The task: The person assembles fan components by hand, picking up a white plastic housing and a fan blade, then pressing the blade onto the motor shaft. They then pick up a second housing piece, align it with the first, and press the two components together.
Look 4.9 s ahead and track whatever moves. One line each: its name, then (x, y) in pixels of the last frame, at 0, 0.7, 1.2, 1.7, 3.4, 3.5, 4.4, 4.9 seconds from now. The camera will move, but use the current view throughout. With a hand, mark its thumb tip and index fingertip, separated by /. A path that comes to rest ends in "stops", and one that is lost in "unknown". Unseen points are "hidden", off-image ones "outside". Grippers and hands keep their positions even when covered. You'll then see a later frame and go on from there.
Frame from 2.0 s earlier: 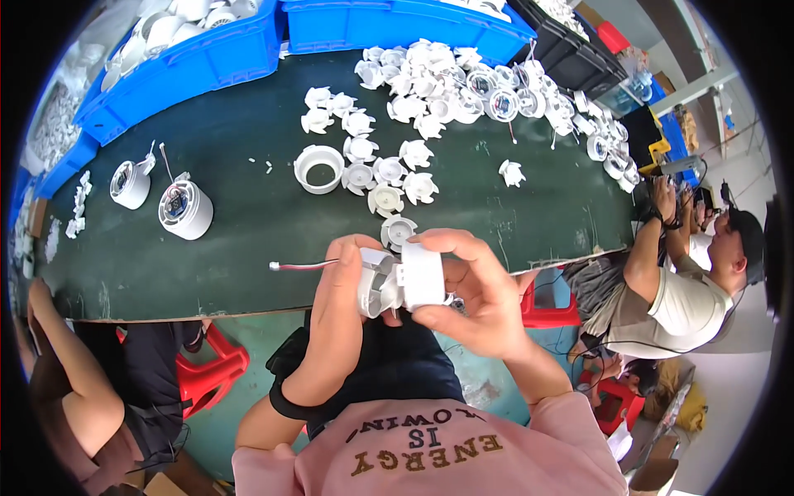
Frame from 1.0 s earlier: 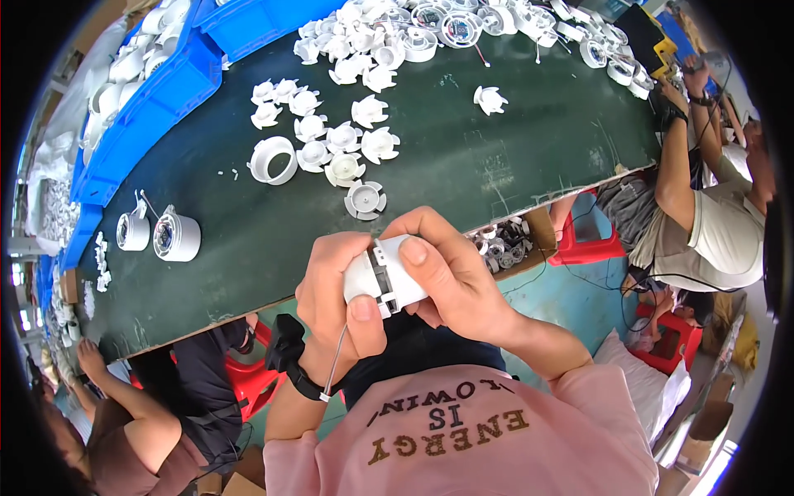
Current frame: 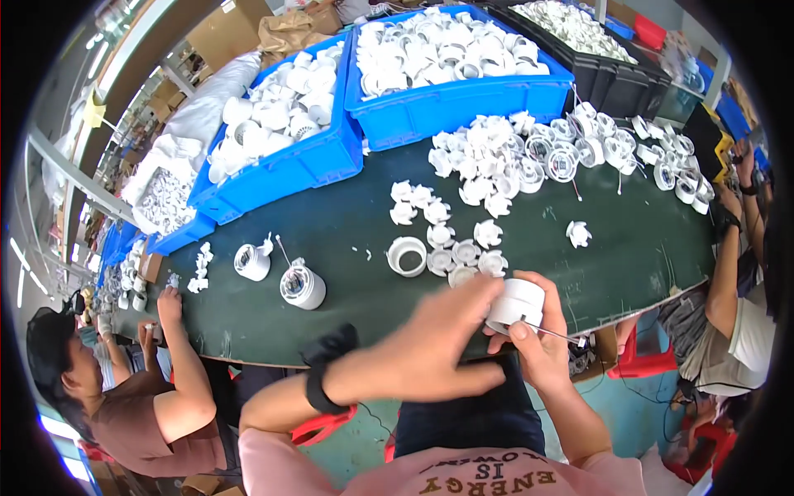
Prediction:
white motor housing with wire: (511, 316) (522, 317) (505, 344) (492, 379) (280, 299) (280, 300) (289, 291) (289, 291)
white cup-shaped outer casing: hidden (305, 125) (479, 347) (471, 375) (291, 304) (290, 304) (298, 295) (298, 295)
white motor housing with wire: hidden hidden hidden hidden (593, 151) (595, 155) (621, 257) (614, 252)
left hand: (495, 363)/(504, 285) (313, 123)/(302, 114) (502, 364)/(502, 303) (452, 346)/(466, 330) (283, 288)/(277, 281) (275, 287)/(266, 278) (587, 225)/(579, 224) (505, 304)/(509, 261)
right hand: (506, 324)/(518, 271) (509, 329)/(532, 269) (501, 373)/(505, 308) (484, 408)/(493, 356) (587, 156)/(605, 147) (589, 163)/(607, 154) (619, 251)/(620, 230) (619, 250)/(613, 222)

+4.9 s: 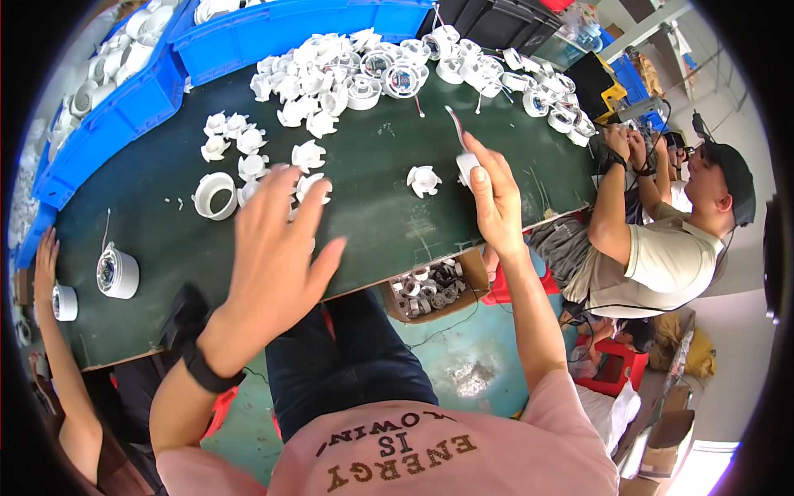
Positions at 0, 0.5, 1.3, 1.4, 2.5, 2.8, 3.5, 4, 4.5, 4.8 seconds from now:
white motor housing with wire: (469, 169) (434, 168) (416, 170) (391, 187) (230, 304) (231, 317) (254, 300) (264, 333) (245, 271) (346, 251)
white fan blade: (423, 181) (423, 181) (401, 176) (371, 193) (255, 330) (254, 337) (278, 295) hidden hidden hidden
white ring housing: hidden hidden hidden hidden hidden outside (290, 302) (300, 325) (270, 261) (330, 230)
left hand: (330, 240)/(325, 186) (332, 233)/(321, 177) (378, 315)/(369, 256) (336, 285)/(339, 243) (221, 306)/(243, 283) (215, 298)/(264, 281) (218, 271)/(260, 269) (262, 325)/(270, 287) (251, 253)/(251, 229) (229, 175)/(216, 113)
right hand: (474, 166)/(466, 137) (439, 169)/(429, 141) (422, 163)/(408, 144) (407, 176)/(385, 152) (305, 0)/outside outside (297, 332)/(282, 272) (296, 359)/(279, 263) (287, 307)/(294, 226) (322, 272)/(330, 225)

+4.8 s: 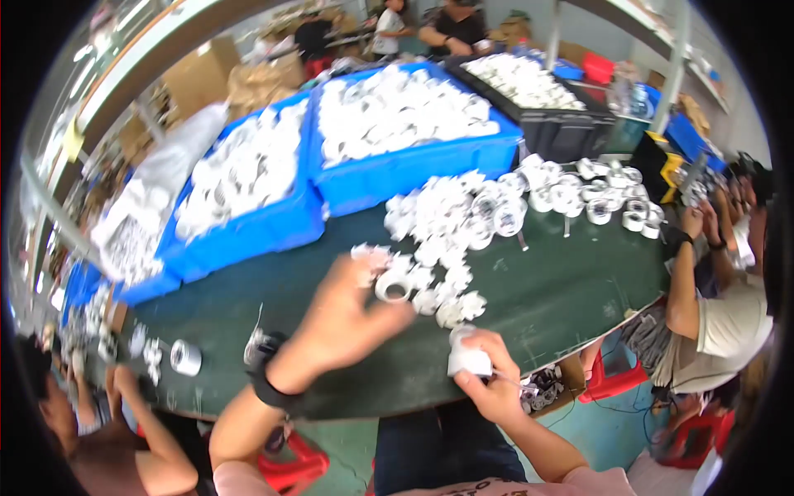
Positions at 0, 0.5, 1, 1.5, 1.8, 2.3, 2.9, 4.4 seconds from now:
white motor housing with wire: (473, 362) (461, 371) (457, 373) (439, 409) (443, 414) (347, 364) (242, 346) (250, 341)
white ring housing: (462, 347) (451, 356) (430, 373) hidden hidden hidden hidden hidden
white cup-shaped outer casing: hidden (274, 169) (394, 369) (423, 408) (428, 413) (343, 360) (251, 350) (257, 345)
white motor housing with wire: hidden hidden hidden hidden hidden hidden (560, 207) (476, 325)
white fan blade: (470, 305) (470, 305) (470, 305) (470, 305) (470, 305) (470, 305) (470, 305) (463, 340)
left hand: (387, 304)/(375, 255) (286, 183)/(269, 161) (396, 387)/(402, 338) (396, 396)/(416, 377) (404, 407)/(421, 382) (347, 358)/(336, 337) (236, 341)/(233, 333) (456, 400)/(439, 358)
right hand: (454, 377)/(462, 344) (447, 382)/(468, 333) (457, 397)/(459, 337) (432, 441)/(438, 381) (434, 445)/(444, 385) (487, 329)/(487, 290) (546, 219)/(556, 205) (491, 325)/(468, 305)

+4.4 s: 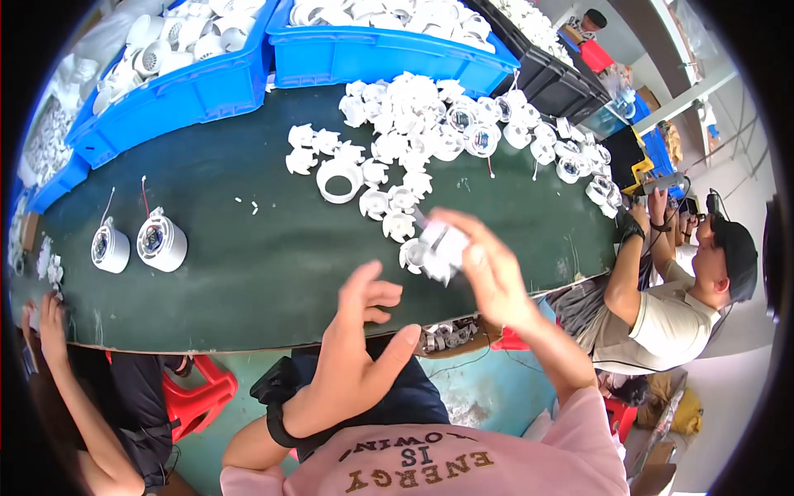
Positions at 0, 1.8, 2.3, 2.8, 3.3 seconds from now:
white motor housing with wire: (447, 244) (245, 311) (257, 299) (316, 332) (406, 363)
white fan blade: (433, 260) (268, 338) (281, 318) (344, 339) (424, 378)
bunch of white ring housings: hidden (442, 4) (384, 110) (359, 110) (359, 110)
white ring housing: hidden hidden (398, 151) (381, 187) (415, 297)
left hand: (413, 335)/(397, 279) (243, 316)/(263, 290) (231, 298)/(269, 270) (320, 311)/(315, 255) (417, 357)/(419, 332)
right hand: (470, 248)/(437, 219) (432, 9)/outside (405, 137)/(385, 94) (410, 163)/(368, 125) (409, 338)/(405, 269)

